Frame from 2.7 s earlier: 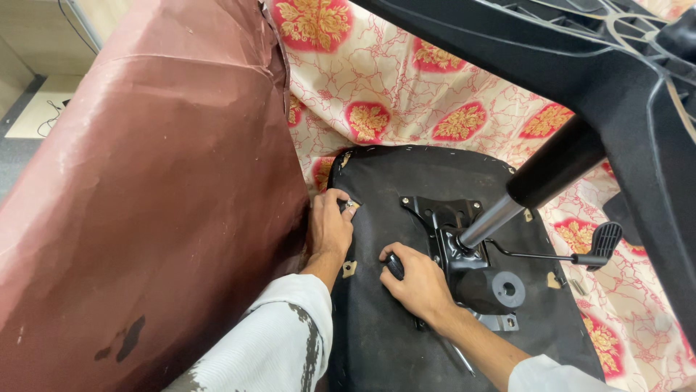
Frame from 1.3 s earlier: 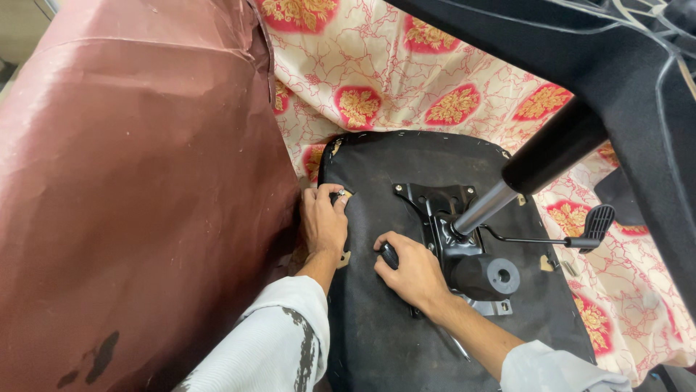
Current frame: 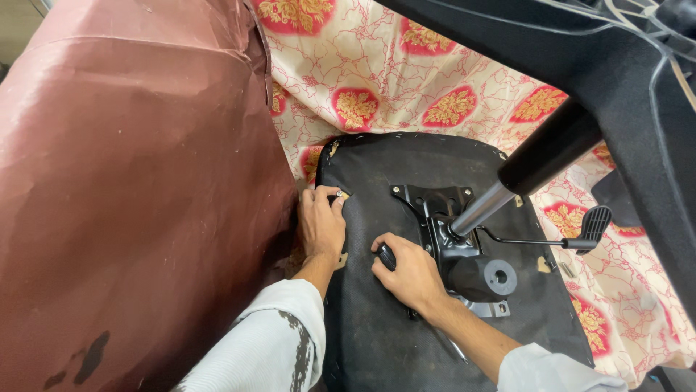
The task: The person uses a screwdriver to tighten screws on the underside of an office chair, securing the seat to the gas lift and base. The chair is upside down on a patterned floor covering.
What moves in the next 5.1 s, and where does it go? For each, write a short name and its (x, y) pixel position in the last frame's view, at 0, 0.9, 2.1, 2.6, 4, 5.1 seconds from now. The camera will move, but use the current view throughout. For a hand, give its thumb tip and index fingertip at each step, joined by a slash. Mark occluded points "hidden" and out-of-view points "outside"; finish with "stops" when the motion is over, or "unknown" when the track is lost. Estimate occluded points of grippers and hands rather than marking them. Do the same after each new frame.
black-handled screwdriver: (422, 303) (418, 296) (401, 245) (398, 229) (400, 271) (403, 290)
right hand: (378, 263)/(378, 248) (378, 250)/(375, 229) (339, 195)/(343, 195) (340, 198)/(338, 191) (332, 214)/(340, 222) (360, 228)/(360, 233)

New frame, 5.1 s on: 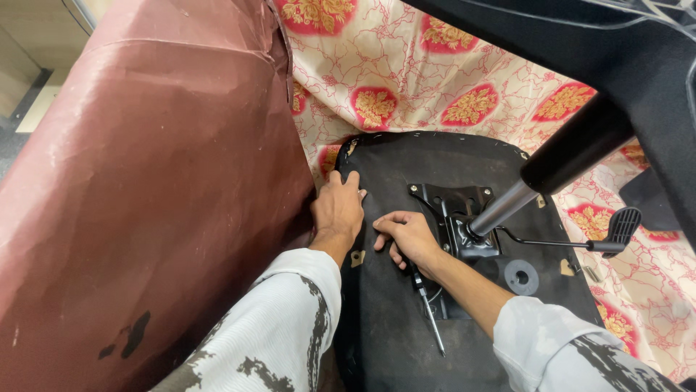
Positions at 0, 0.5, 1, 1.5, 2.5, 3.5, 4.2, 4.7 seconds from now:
black-handled screwdriver: (419, 285) (421, 292) (436, 310) (479, 337) (641, 389) (676, 381) (657, 351) (610, 294)
left hand: (364, 192)/(353, 187) (370, 199)/(359, 190) (380, 210)/(368, 201) (396, 227)/(378, 214) (525, 304)/(503, 326) (651, 327)/(603, 329) (562, 292)/(539, 263) (555, 281)/(529, 263)
right hand: (377, 223)/(376, 229) (377, 230)/(375, 233) (390, 252)/(388, 244) (423, 280)/(416, 269) (552, 343)/(535, 338) (623, 310)/(608, 313) (605, 273)/(597, 278) (595, 256)/(586, 223)

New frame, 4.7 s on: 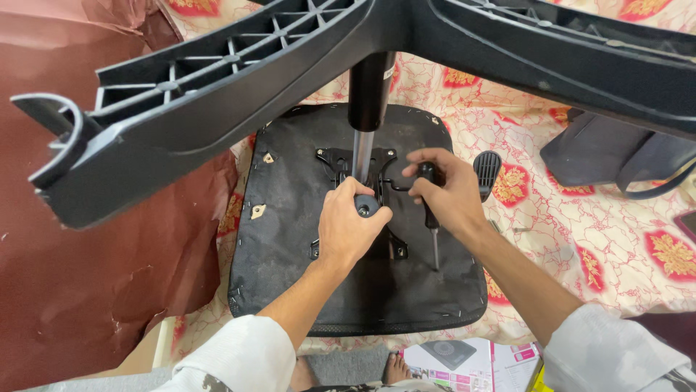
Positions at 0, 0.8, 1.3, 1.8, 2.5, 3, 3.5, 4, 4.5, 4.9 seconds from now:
black-handled screwdriver: (431, 217) (400, 162) (407, 156) (419, 123) (413, 120) (408, 117) (407, 116) (407, 116) (401, 113) (399, 109)
left hand: (384, 210)/(367, 198) (379, 183)/(383, 187) (377, 176)/(384, 189) (342, 158)/(340, 147) (349, 158)/(357, 157) (346, 160)/(359, 161) stops
right hand: (415, 185)/(410, 160) (394, 149)/(412, 118) (405, 142)/(442, 102) (429, 103)/(457, 83) (412, 108)/(444, 85) (405, 107)/(438, 83) (404, 107)/(437, 82) (402, 108)/(433, 84) (402, 102)/(425, 78) (405, 98)/(418, 71)

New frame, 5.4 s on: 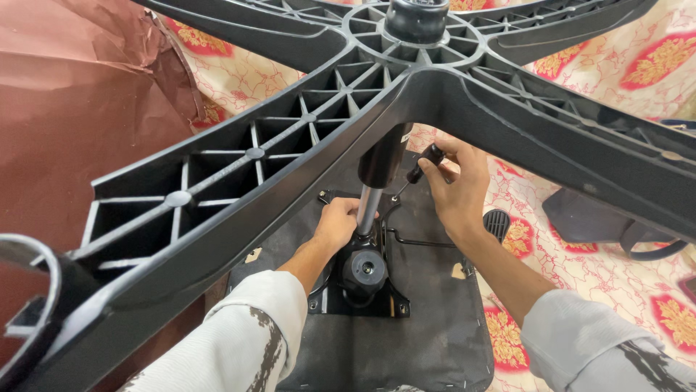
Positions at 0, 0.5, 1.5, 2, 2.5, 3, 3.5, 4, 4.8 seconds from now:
left hand: (359, 210)/(373, 213) (354, 228)/(373, 223) stops
right hand: (422, 162)/(436, 142) (428, 169)/(443, 150) (441, 169)/(450, 162) (442, 172)/(450, 157) (434, 172)/(443, 165) (433, 177)/(447, 155) (439, 174)/(447, 151) (438, 174)/(446, 163) (445, 170)/(454, 151)

